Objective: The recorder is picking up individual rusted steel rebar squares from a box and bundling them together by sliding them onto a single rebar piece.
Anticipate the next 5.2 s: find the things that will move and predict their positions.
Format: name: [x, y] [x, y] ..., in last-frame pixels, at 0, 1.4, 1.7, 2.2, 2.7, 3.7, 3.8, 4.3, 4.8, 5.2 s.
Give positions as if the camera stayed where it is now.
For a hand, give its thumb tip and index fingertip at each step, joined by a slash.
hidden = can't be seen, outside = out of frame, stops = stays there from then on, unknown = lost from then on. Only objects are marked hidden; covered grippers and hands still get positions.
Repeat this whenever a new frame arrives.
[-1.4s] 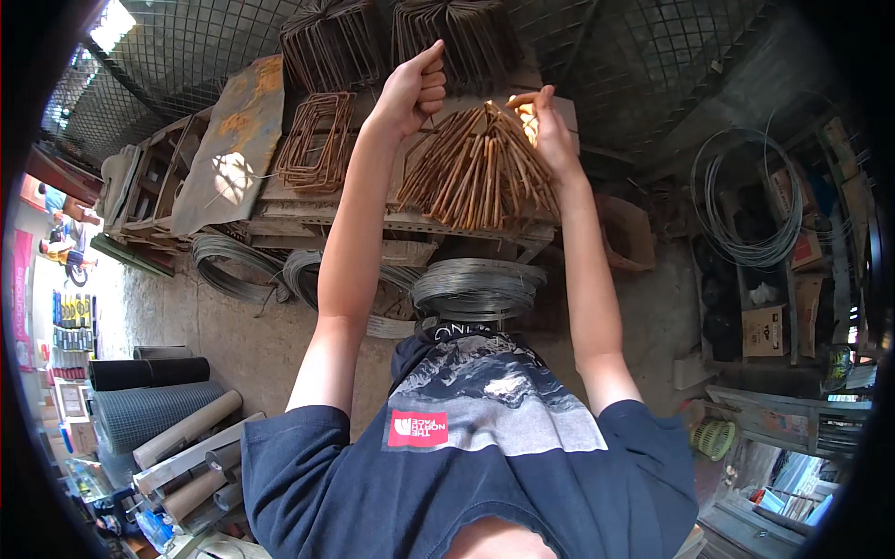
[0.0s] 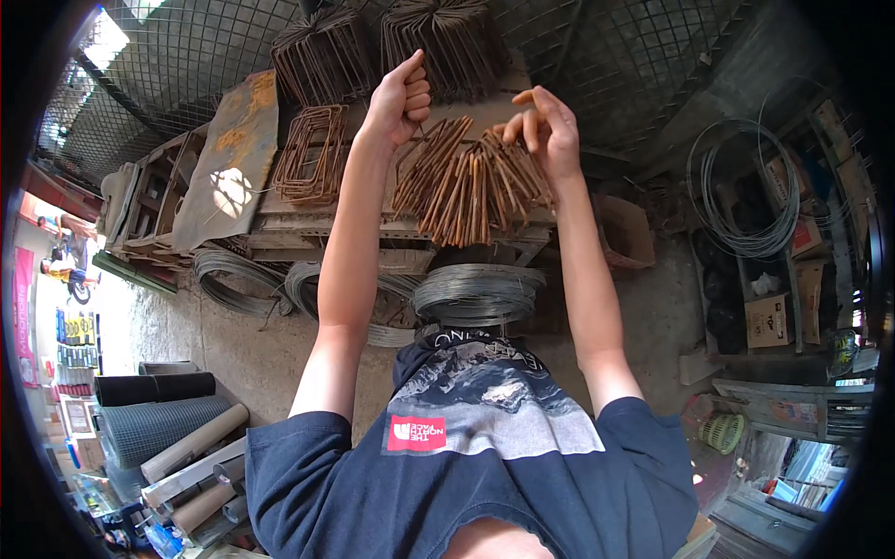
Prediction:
bundle of rusty rebar squares on a tie wire: [471, 182] [465, 190] [464, 185] [466, 189] [464, 195] [459, 206] [459, 204] [461, 203] [462, 195] [458, 185]
left hand: [417, 52]/[401, 83] [422, 60]/[409, 94] [424, 57]/[409, 93] [430, 55]/[417, 88] [430, 54]/[419, 89] [435, 58]/[419, 98] [428, 55]/[418, 97] [443, 62]/[435, 112] [407, 54]/[396, 91] [398, 45]/[383, 82]
right hand: [539, 95]/[513, 106] [539, 85]/[513, 100] [512, 79]/[497, 95] [494, 82]/[463, 112] [508, 88]/[463, 133] [538, 84]/[521, 127] [542, 79]/[523, 121] [547, 73]/[522, 112] [539, 69]/[538, 107] [540, 56]/[535, 95]

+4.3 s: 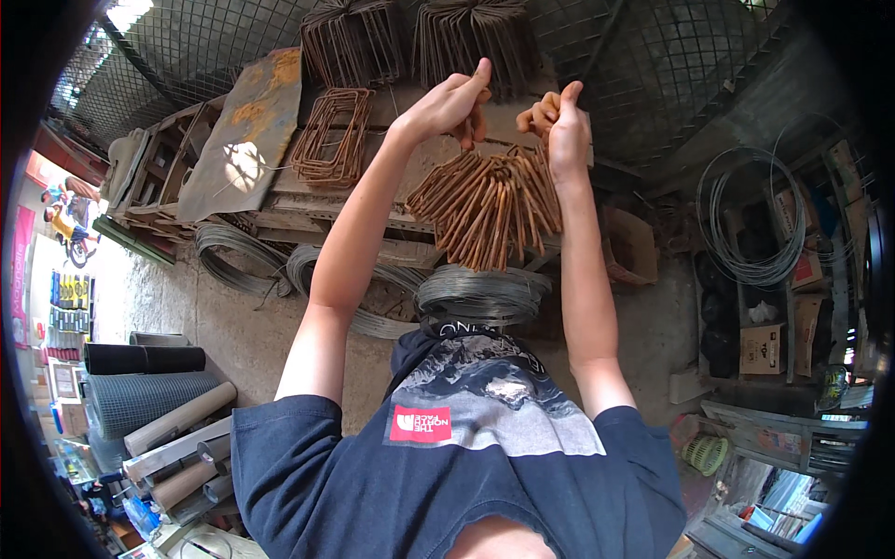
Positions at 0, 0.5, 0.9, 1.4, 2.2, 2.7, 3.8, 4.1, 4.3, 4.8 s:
bundle of rusty rebar squares on a tie wire: [487, 201] [490, 193] [487, 183] [475, 160] [484, 155] stops
rusty rebar square: hidden hidden hidden hidden hidden hidden [360, 50] [474, 25] [475, 55] [466, 70]
left hand: [485, 60]/[470, 108] [450, 46]/[436, 82] [442, 36]/[423, 70] [451, 12]/[438, 37] [496, 15]/[505, 46] [453, 59]/[419, 54] [365, 24]/[369, 27] [467, 19]/[462, 15] [472, 41]/[461, 36] [473, 62]/[468, 75]
right hand: [585, 84]/[556, 119] [578, 80]/[574, 117] [582, 67]/[573, 104] [567, 46]/[566, 74] [490, 68]/[487, 61] [483, 64]/[481, 62] [479, 65]/[476, 64] [477, 66]/[471, 63] [478, 67]/[474, 65] [477, 74]/[474, 67]

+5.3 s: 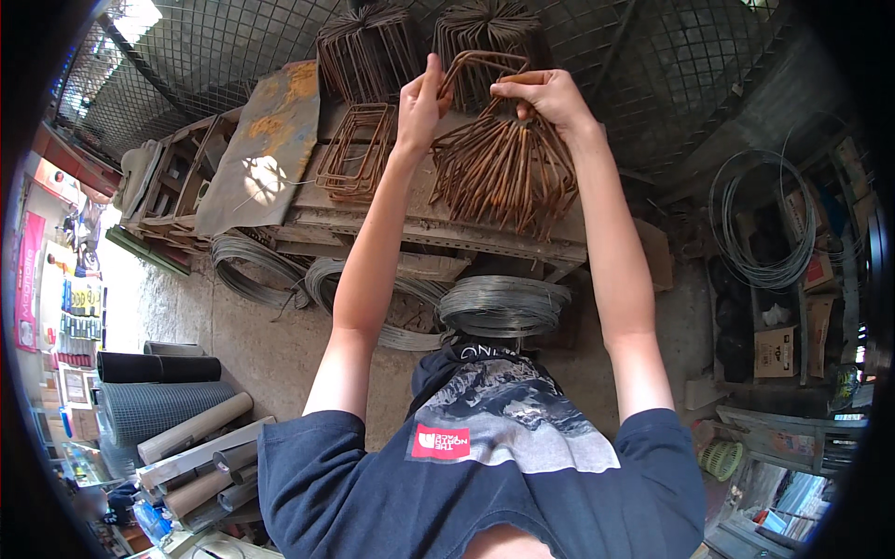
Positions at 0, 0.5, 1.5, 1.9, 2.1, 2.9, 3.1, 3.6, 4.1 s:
rusty rebar square: [478, 89] [473, 110] [467, 127] [464, 118] [463, 132] hidden hidden hidden hidden
rusty rebar square: hidden hidden hidden hidden hidden hidden hidden [361, 145] [339, 99]
left hand: [434, 60]/[446, 96] [439, 94]/[465, 117] [487, 111]/[483, 104] [460, 96]/[454, 87] [469, 112]/[467, 105] [462, 125]/[459, 130] [440, 117]/[440, 124] [382, 147]/[372, 144] [335, 99]/[332, 105]
right hand: [495, 90]/[500, 87] [496, 89]/[504, 79] [498, 82]/[500, 83] [503, 77]/[504, 78] [506, 76]/[502, 78] [501, 76]/[499, 81] [510, 77]/[508, 81] stops

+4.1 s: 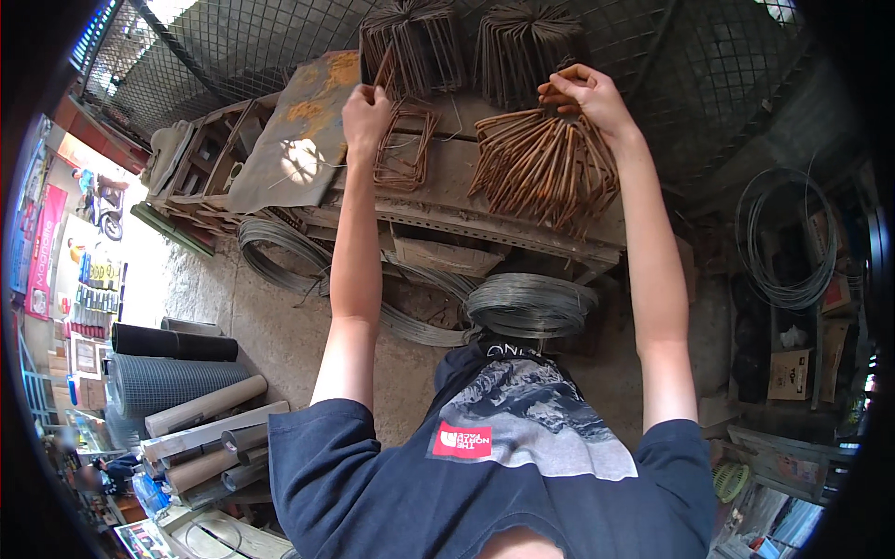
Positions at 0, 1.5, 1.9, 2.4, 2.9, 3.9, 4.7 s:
rusty rebar square: [383, 87] [520, 69] [511, 90] [513, 124] [514, 123] hidden hidden
left hand: [379, 86]/[376, 93] [479, 57]/[478, 90] [470, 80]/[466, 107] [473, 113]/[477, 134] [517, 90]/[513, 103] [484, 103]/[478, 102] [383, 126]/[380, 124]

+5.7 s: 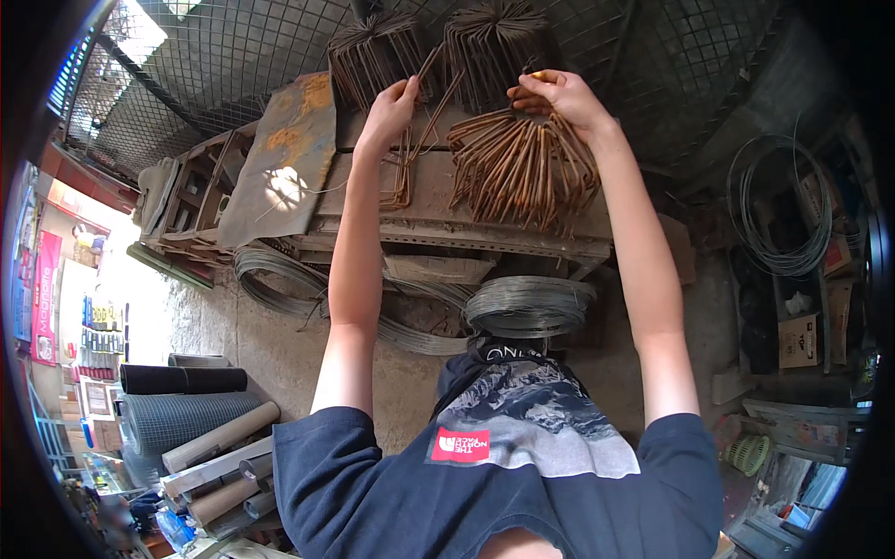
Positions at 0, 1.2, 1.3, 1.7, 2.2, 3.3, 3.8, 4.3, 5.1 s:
rusty rebar square: [425, 101] [486, 96] [486, 98] [476, 116] [479, 127] [491, 129] hidden hidden hidden
left hand: [415, 81]/[416, 104] [445, 81]/[442, 112] [442, 84]/[444, 114] [434, 99]/[437, 127] [437, 104]/[455, 117] [457, 121]/[452, 105] [445, 109]/[456, 118] [432, 128]/[414, 125] [378, 153]/[375, 158]
right hand: [522, 77]/[517, 84] [527, 80]/[520, 84] [531, 76]/[519, 83] [523, 72]/[517, 84] [529, 77]/[520, 84] [544, 86]/[529, 84] [527, 69]/[518, 69] [537, 72]/[528, 71] [539, 73]/[530, 74]

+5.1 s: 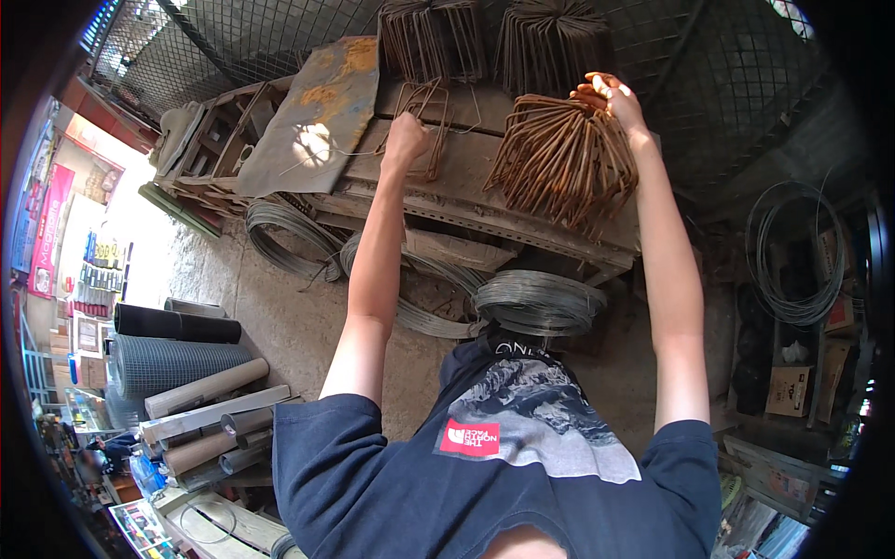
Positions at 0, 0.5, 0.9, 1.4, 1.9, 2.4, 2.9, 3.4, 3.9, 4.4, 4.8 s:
rusty rebar square: [417, 123] [399, 117] [389, 116] [391, 132] [388, 124] [448, 38] [562, 80] [556, 80] [555, 78] [544, 77] [549, 83]
left hand: [417, 125]/[413, 129] [396, 96]/[398, 109] [381, 81]/[371, 86] [385, 113]/[375, 129] [379, 98]/[368, 102] [419, 26]/[416, 39] [533, 64]/[523, 74] [512, 67]/[508, 87] [507, 68]/[510, 86] [501, 79]/[504, 97] [514, 83]/[526, 102]

